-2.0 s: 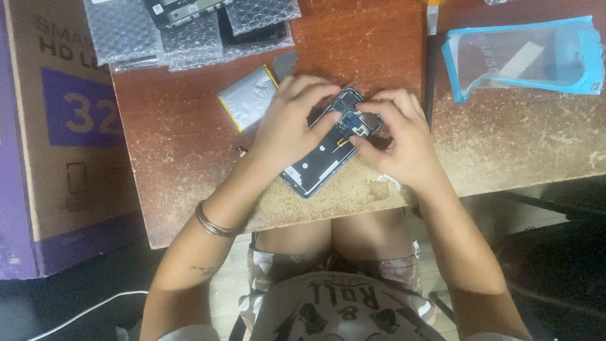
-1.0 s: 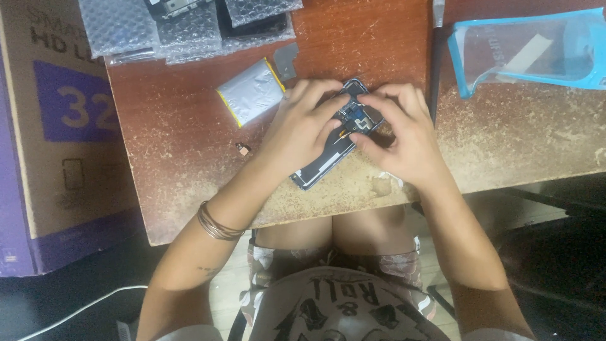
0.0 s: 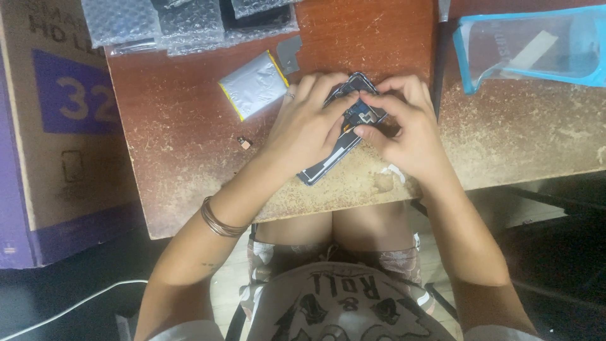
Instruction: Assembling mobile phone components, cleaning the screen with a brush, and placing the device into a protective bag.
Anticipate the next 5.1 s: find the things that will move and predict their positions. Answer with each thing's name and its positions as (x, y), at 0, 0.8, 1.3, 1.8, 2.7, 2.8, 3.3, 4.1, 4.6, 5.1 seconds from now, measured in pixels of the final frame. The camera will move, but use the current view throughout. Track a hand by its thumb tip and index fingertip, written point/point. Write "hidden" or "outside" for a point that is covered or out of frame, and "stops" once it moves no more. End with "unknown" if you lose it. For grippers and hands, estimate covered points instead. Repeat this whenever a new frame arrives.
blue phone back housing: (341, 130) (331, 132) (342, 130) (330, 138) stops
phone circuit board: (361, 112) (360, 106) (366, 104) (377, 126) (392, 179) (392, 182) (393, 197) (378, 196) (371, 197) (362, 196)
left hand: (339, 117)/(356, 100) (347, 79)/(351, 67) (355, 70)/(353, 73) (374, 105)/(382, 107) (358, 233)/(369, 222) (359, 228)/(357, 225) (339, 244)/(348, 236) (345, 233)/(354, 222) (334, 229)/(340, 221) (327, 223)/(331, 217)
right hand: (356, 129)/(363, 98) (355, 130)/(361, 97) (354, 134)/(380, 83) (379, 127)/(385, 104) (416, 196)/(403, 191) (414, 197)/(403, 195) (421, 217)/(408, 216) (404, 212)/(394, 207) (395, 207)/(390, 207) (384, 205)/(378, 205)

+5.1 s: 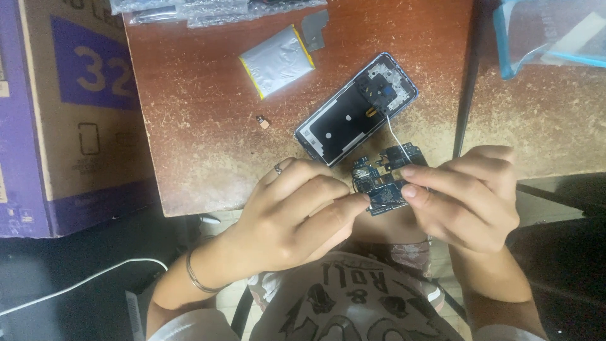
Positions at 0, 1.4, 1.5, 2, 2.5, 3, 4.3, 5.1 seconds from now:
phone circuit board: (391, 178) (420, 155) (447, 139) hidden outside outside (379, 70) (388, 91)
left hand: (354, 204)/(359, 198) (379, 198)/(364, 174) (391, 190)/(384, 164) unknown
right hand: (413, 190)/(406, 189) (469, 179)/(426, 182) (482, 173)/(450, 169) unknown

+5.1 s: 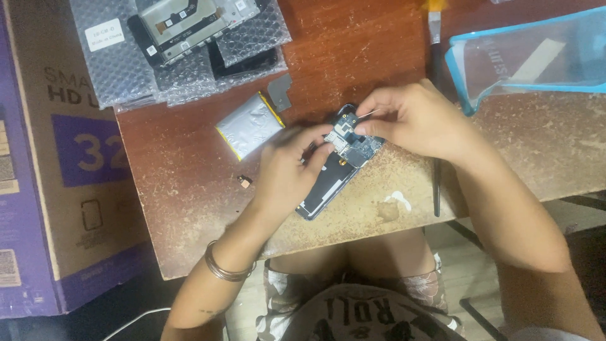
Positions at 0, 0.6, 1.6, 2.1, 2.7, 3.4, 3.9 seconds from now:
phone circuit board: (353, 141) (348, 142) (314, 204) (316, 196) (308, 186) hidden hidden
left hand: (331, 145)/(332, 129) (322, 142)/(323, 130) (309, 186)/(321, 186) (307, 181)/(322, 178) (298, 173)/(313, 172) (326, 150)/(327, 131) (356, 158)/(323, 118)
right hand: (364, 129)/(357, 117) (357, 125)/(355, 121) (367, 127)/(365, 125) (356, 139)/(349, 133) (355, 135)/(346, 136) (352, 144)/(349, 131) (363, 143)/(369, 116)

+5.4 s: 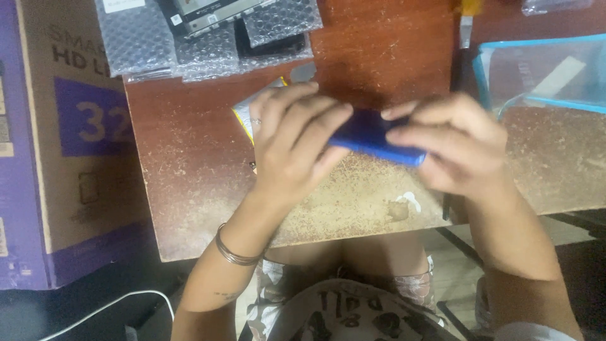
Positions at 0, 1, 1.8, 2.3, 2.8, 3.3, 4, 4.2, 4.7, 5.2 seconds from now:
blue phone back housing: (360, 134) (359, 165) (365, 156) (362, 160) (365, 153) (360, 142) (365, 179) (364, 169) (380, 183) (373, 180)
black inner camera cover plate: hidden hidden (378, 117) (377, 118) (373, 120) hidden hidden hidden (408, 273) (407, 265)
left hand: (365, 143)/(341, 107) (338, 183)/(355, 185) (362, 146)/(357, 133) (357, 134)/(352, 135) (359, 136)/(356, 126) (347, 152)/(333, 149) (367, 233)/(364, 233) (365, 219)/(364, 220) (364, 225)/(373, 218) (350, 253)/(356, 250)
right hand: (403, 148)/(395, 129) (447, 207)/(459, 207) (433, 114)/(454, 109) (386, 128)/(392, 122) (382, 123)/(400, 128) (410, 93)/(400, 84) (436, 115)/(431, 103) (435, 206)/(435, 191) (418, 216)/(432, 215) (422, 219)/(423, 220)

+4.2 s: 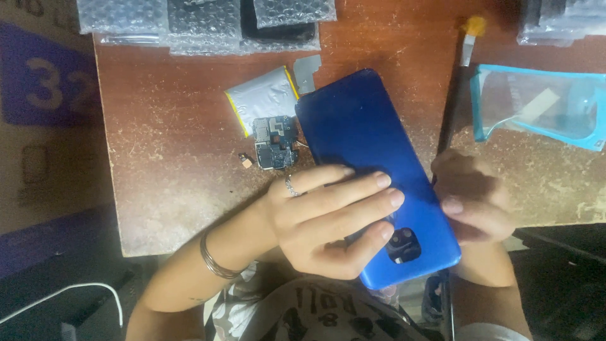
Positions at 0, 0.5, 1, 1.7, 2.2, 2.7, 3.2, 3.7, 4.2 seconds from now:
blue phone back housing: (377, 175) (389, 190) (383, 186) (404, 212) (379, 179) (374, 173) (364, 164) (374, 163) (378, 164)
black inner camera cover plate: hidden (415, 286) (418, 279) (400, 201) (390, 155) (385, 152) (376, 135) (381, 134) (385, 133)
left hand: (386, 231)/(384, 231) (385, 237)/(393, 230) (369, 267)/(374, 262) (377, 223)/(382, 206) (368, 162)/(372, 117) (360, 152)/(372, 115) (352, 141)/(358, 100) (359, 143)/(361, 99) (371, 154)/(357, 118)
right hand: (442, 219)/(443, 204) (418, 225)/(432, 226) (423, 229)/(428, 231) (417, 204)/(411, 183) (400, 167)/(407, 145) (408, 156)/(421, 136) (389, 137)/(406, 122) (401, 123)/(410, 141) (410, 136)/(409, 138)

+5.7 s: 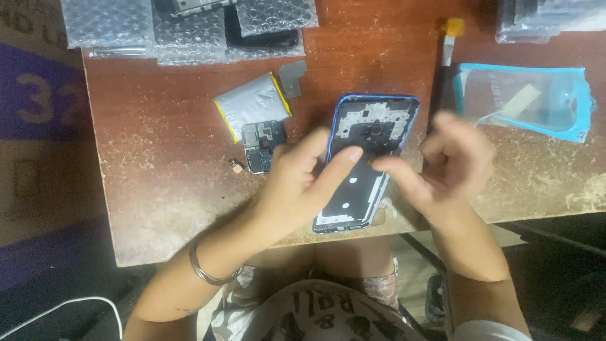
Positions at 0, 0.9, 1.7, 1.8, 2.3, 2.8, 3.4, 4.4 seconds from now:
blue phone back housing: (365, 166) (356, 123) (354, 163) (353, 162) (353, 169) (348, 162) (340, 176) (384, 205)
black inner camera cover plate: (376, 124) (405, 137) (438, 134) (401, 146) (367, 130) (361, 122) (363, 145) (414, 193)
left hand: (355, 156)/(337, 166) (358, 165)/(357, 122) (372, 177)/(359, 129) (375, 189)/(351, 130) (353, 150)/(347, 100) (348, 139)/(331, 139) (351, 157)/(340, 127) (392, 203)/(378, 191)
right hand: (375, 161)/(436, 113) (442, 118)/(453, 162) (442, 144)/(454, 134) (421, 147)/(435, 143) (387, 128)/(400, 126) (382, 124)/(384, 140) (407, 135)/(411, 102) unknown

